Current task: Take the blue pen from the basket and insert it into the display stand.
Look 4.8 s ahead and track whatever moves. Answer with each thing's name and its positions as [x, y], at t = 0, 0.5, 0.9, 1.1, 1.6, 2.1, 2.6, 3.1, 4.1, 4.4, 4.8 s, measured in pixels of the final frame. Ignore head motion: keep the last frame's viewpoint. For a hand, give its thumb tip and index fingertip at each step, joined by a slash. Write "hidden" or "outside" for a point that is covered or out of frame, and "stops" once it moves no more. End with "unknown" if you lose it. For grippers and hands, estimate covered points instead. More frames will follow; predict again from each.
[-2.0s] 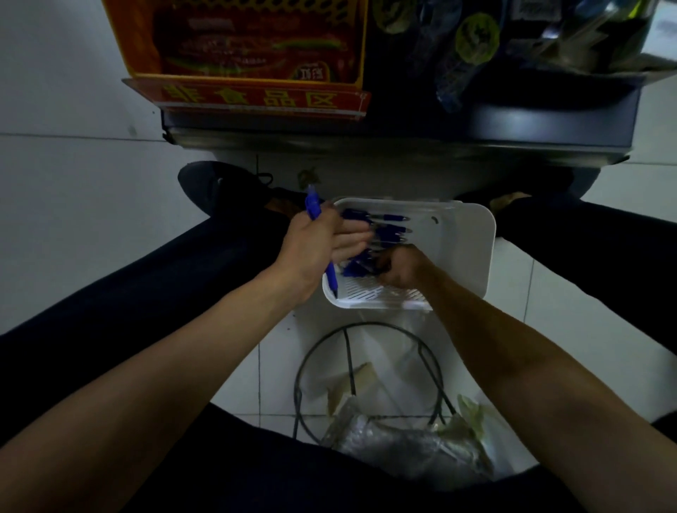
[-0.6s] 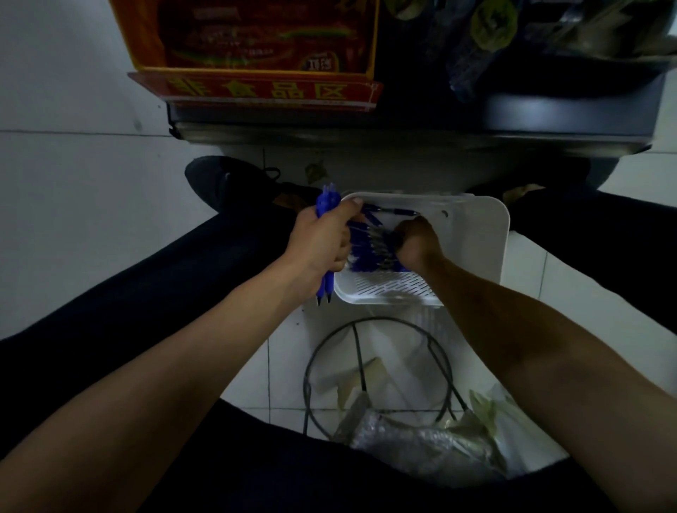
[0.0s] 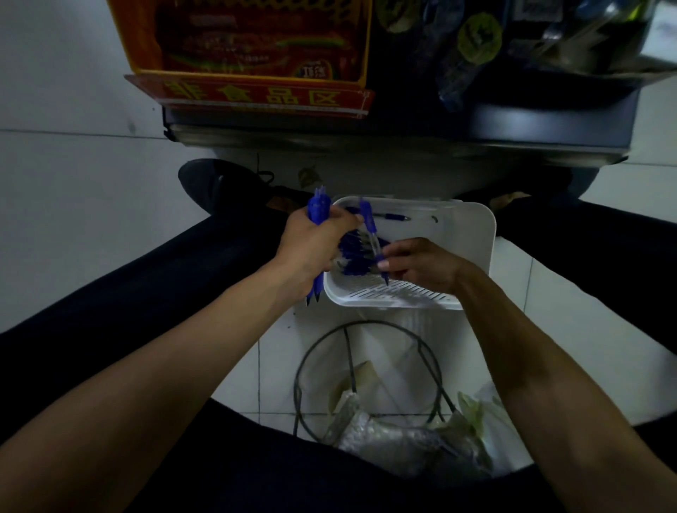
blue pen: [373, 241] [323, 233] [330, 243] [333, 247] [327, 245] hidden hidden hidden hidden hidden hidden
blue pen: hidden hidden hidden hidden hidden [371, 259] [352, 254] hidden hidden hidden hidden
left hand: [357, 218]/[348, 221] [348, 201]/[342, 215] [352, 204]/[356, 227] [358, 211]/[363, 232] [352, 211]/[358, 230] [366, 234]/[351, 233] [367, 221]/[356, 226] [356, 212]/[354, 228] [355, 224]/[346, 224] [345, 226]/[348, 228] [348, 227]/[338, 232]
right hand: [380, 270]/[373, 262] [353, 237]/[344, 229] [385, 269]/[385, 254] [388, 266]/[387, 247] [392, 262]/[391, 262] [381, 275]/[383, 269] [359, 267]/[354, 263] [388, 253]/[388, 242] [358, 282]/[350, 275] [381, 254]/[381, 243] [382, 257]/[384, 244]

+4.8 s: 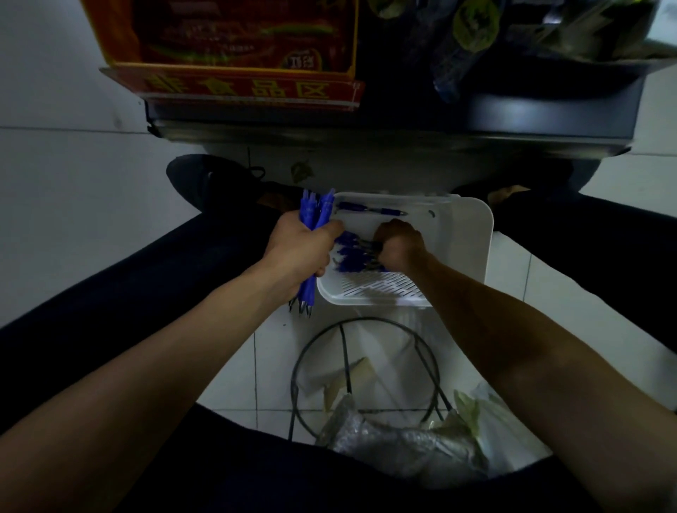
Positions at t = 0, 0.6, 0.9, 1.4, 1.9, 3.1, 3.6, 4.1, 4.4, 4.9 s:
blue pen: hidden [357, 246] [345, 254] [324, 264] hidden hidden hidden hidden hidden hidden
blue pen: hidden hidden hidden hidden hidden hidden [361, 255] [341, 234] [332, 235] hidden
left hand: [339, 225]/[329, 231] [352, 223]/[337, 222] [357, 222]/[342, 219] [345, 233]/[345, 233] [342, 230]/[334, 234] [344, 231]/[341, 235] [343, 224]/[329, 229] [353, 229]/[335, 229] [343, 230]/[334, 229] [344, 241]/[341, 233]
right hand: [378, 254]/[380, 240] [370, 267]/[362, 257] [352, 280]/[338, 270] [381, 253]/[383, 238] [377, 256]/[377, 246] [381, 266]/[378, 253] [370, 268]/[371, 261] [350, 257]/[336, 245] [347, 260]/[329, 249] [387, 263]/[396, 252]

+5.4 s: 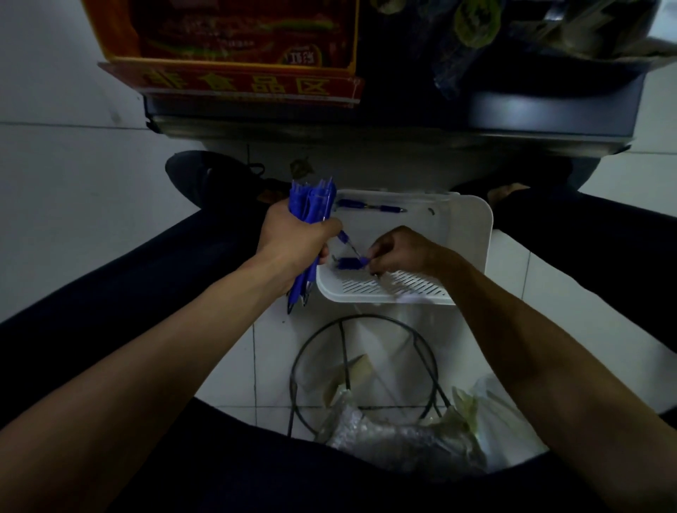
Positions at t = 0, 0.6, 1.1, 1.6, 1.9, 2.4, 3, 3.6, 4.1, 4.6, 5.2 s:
blue pen: [371, 206] [371, 206] [371, 206] [371, 206] [371, 206] [371, 206] [371, 206] [371, 206] [371, 206] [370, 208] [373, 228]
blue pen: hidden hidden [369, 261] [361, 255] [358, 240] hidden hidden hidden hidden hidden hidden
blue pen: hidden hidden hidden [366, 265] [366, 265] [366, 265] [368, 267] [356, 242] [324, 247] stops
left hand: [335, 227]/[325, 216] [338, 224]/[328, 221] [333, 224]/[328, 211] [340, 223]/[324, 215] [358, 227]/[329, 210] [344, 226]/[327, 212] [341, 227]/[332, 216] stops
right hand: [370, 269]/[368, 265] [340, 260]/[331, 255] [380, 268]/[379, 258] [371, 267]/[368, 261] [367, 254]/[359, 247] [351, 249]/[340, 239] [376, 269]/[378, 263] [362, 250]/[354, 248] [373, 232]/[375, 208] [381, 224]/[385, 202] [380, 234]/[386, 227]

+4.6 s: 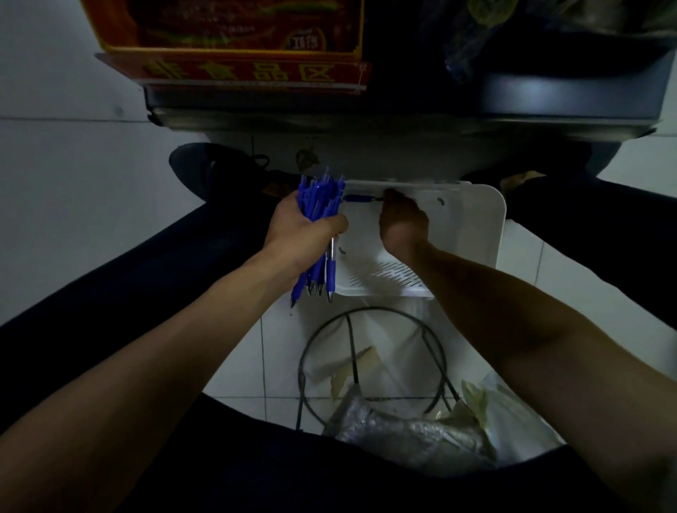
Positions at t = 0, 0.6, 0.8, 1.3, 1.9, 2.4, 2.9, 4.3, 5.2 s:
bunch of blue pens: [317, 235] [317, 237] [315, 235] [318, 228] [357, 207] [448, 138] hidden hidden hidden
blue pen: [378, 200] [381, 221] [368, 231] [352, 240] [414, 265] outside hidden hidden hidden
left hand: [346, 221]/[333, 198] [346, 223]/[334, 199] [343, 220]/[331, 198] [362, 221]/[333, 188] [399, 201]/[383, 170] [545, 103]/[485, 45] unknown
right hand: [389, 215]/[393, 192] [387, 225]/[393, 219] [363, 243]/[371, 241] [349, 242]/[341, 242] [400, 195]/[393, 194] [538, 153]/[487, 121] unknown

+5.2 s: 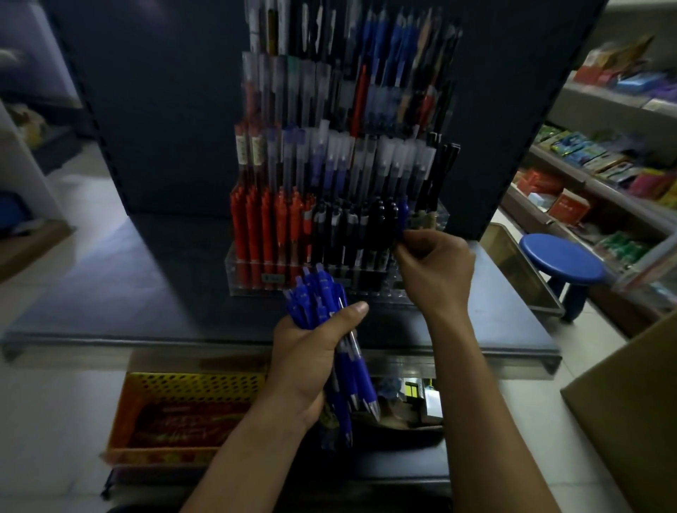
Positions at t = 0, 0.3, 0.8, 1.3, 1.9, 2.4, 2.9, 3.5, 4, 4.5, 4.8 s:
bunch of blue pens: [332, 349] [337, 353] [354, 350] [352, 342] [341, 346] [344, 348] [350, 355] stops
blue pen: hidden hidden [377, 342] [387, 292] [414, 228] [407, 236] [407, 236] [407, 236] hidden hidden hidden
blue pen: hidden hidden hidden hidden hidden hidden [379, 301] [435, 223] [412, 243] stops
left hand: [364, 306]/[348, 310] [371, 311]/[354, 317] [400, 319]/[391, 304] [392, 302]/[387, 302] [380, 311]/[361, 326] [387, 318]/[367, 329] [401, 327]/[383, 327] [390, 321]/[372, 341] [383, 322]/[370, 332] [383, 330]/[376, 332] [384, 327]/[383, 320]
right hand: [398, 239]/[398, 232] [399, 249]/[399, 244] [379, 296]/[374, 301] [393, 261]/[393, 256] [422, 215]/[428, 208] [402, 244]/[407, 247] [376, 267]/[376, 266] [429, 209]/[436, 182] [398, 247]/[425, 224] [345, 320]/[362, 323] [348, 308]/[357, 314]

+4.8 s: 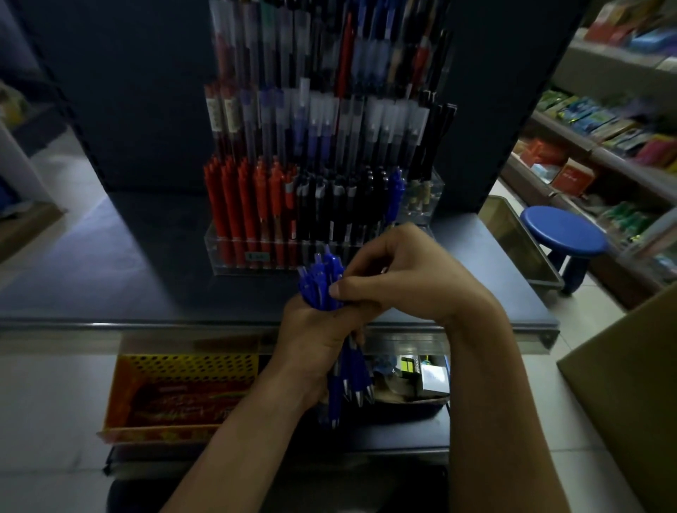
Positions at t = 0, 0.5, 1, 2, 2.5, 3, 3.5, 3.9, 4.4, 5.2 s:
bunch of blue pens: [334, 333] [341, 342] [341, 338] [343, 339] [345, 344] [344, 347] [350, 349] stops
blue pen: [343, 326] [358, 278] [442, 175] [409, 198] stops
blue pen: hidden hidden hidden hidden [353, 323] [350, 292] [424, 188] [416, 198] [407, 213] [407, 213]
left hand: [373, 305]/[371, 297] [397, 311]/[379, 314] [375, 285]/[359, 319] [388, 298]/[360, 311] [401, 311]/[387, 303] [397, 304]/[382, 304] [396, 308]/[365, 325] [390, 305]/[365, 320] [388, 302]/[365, 316] [396, 312]/[390, 307]
right hand: [333, 286]/[342, 292] [362, 250]/[362, 230] [450, 166]/[467, 128] [405, 214]/[423, 201] [347, 268]/[354, 272] [351, 250]/[353, 238] [433, 172]/[442, 145] [423, 182]/[437, 155] [401, 218]/[415, 214] [349, 301]/[361, 299]

